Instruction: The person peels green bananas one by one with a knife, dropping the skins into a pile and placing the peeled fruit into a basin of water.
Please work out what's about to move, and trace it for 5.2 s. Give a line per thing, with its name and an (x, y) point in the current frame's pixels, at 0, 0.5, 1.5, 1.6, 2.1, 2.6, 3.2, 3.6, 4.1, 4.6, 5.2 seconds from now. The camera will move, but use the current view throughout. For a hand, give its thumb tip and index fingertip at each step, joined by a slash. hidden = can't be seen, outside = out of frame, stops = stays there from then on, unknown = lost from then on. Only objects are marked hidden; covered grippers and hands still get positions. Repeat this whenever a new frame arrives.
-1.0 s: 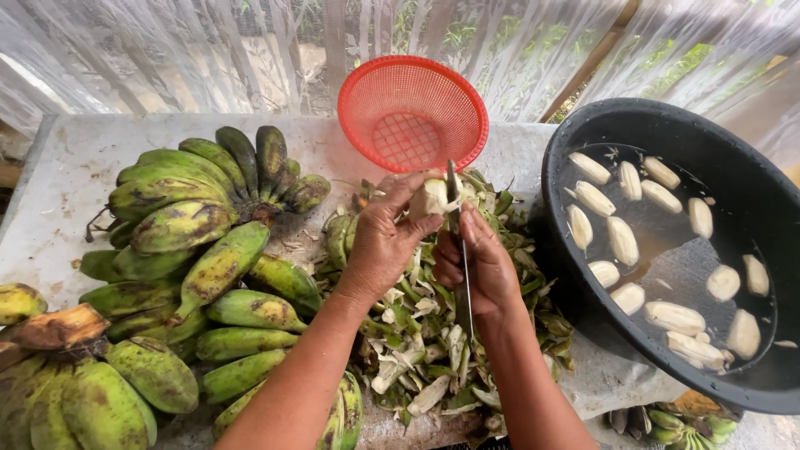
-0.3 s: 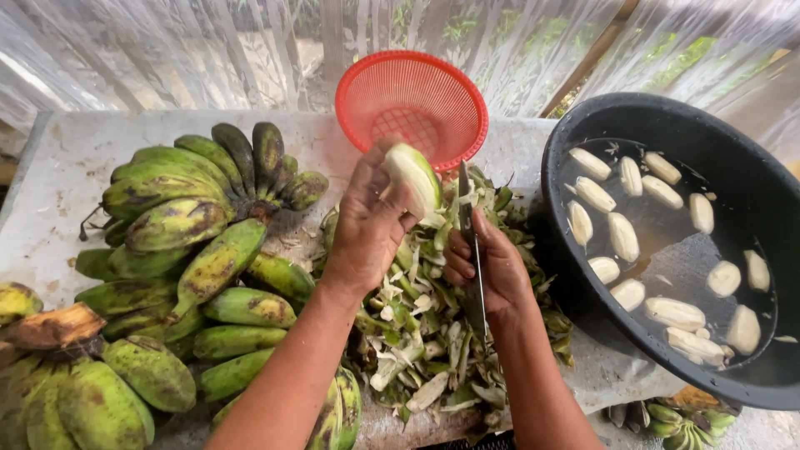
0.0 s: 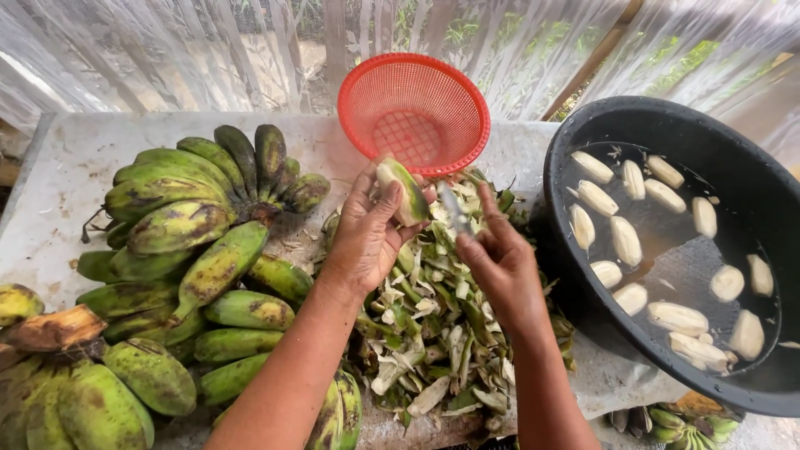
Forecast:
partly peeled green banana: (402, 191) (402, 190) (434, 197) (434, 199) (433, 204) (420, 187) (427, 199) (429, 197) (431, 206) (388, 180) (402, 187)
steel kitchen knife: (460, 222) (422, 235) (469, 251) (469, 253) (472, 240) (458, 262) (456, 257) (464, 249) (479, 251) (470, 261) (424, 229)
left hand: (393, 185)/(393, 157) (386, 186)/(389, 158) (442, 218)/(435, 167) (444, 219)/(438, 168) (452, 228)/(445, 178) (428, 208)/(422, 175) (445, 220)/(432, 175) (443, 221)/(434, 172) (420, 203)/(430, 183) (365, 170)/(383, 156) (385, 181)/(398, 169)
right hand: (460, 241)/(486, 191) (414, 254)/(429, 202) (461, 236)/(455, 186) (460, 234)/(452, 187) (481, 203)/(456, 213) (453, 233)/(441, 199) (465, 223)/(451, 220) (474, 217)/(449, 220) (495, 220)/(479, 257) (471, 234)/(453, 217) (420, 251)/(429, 206)

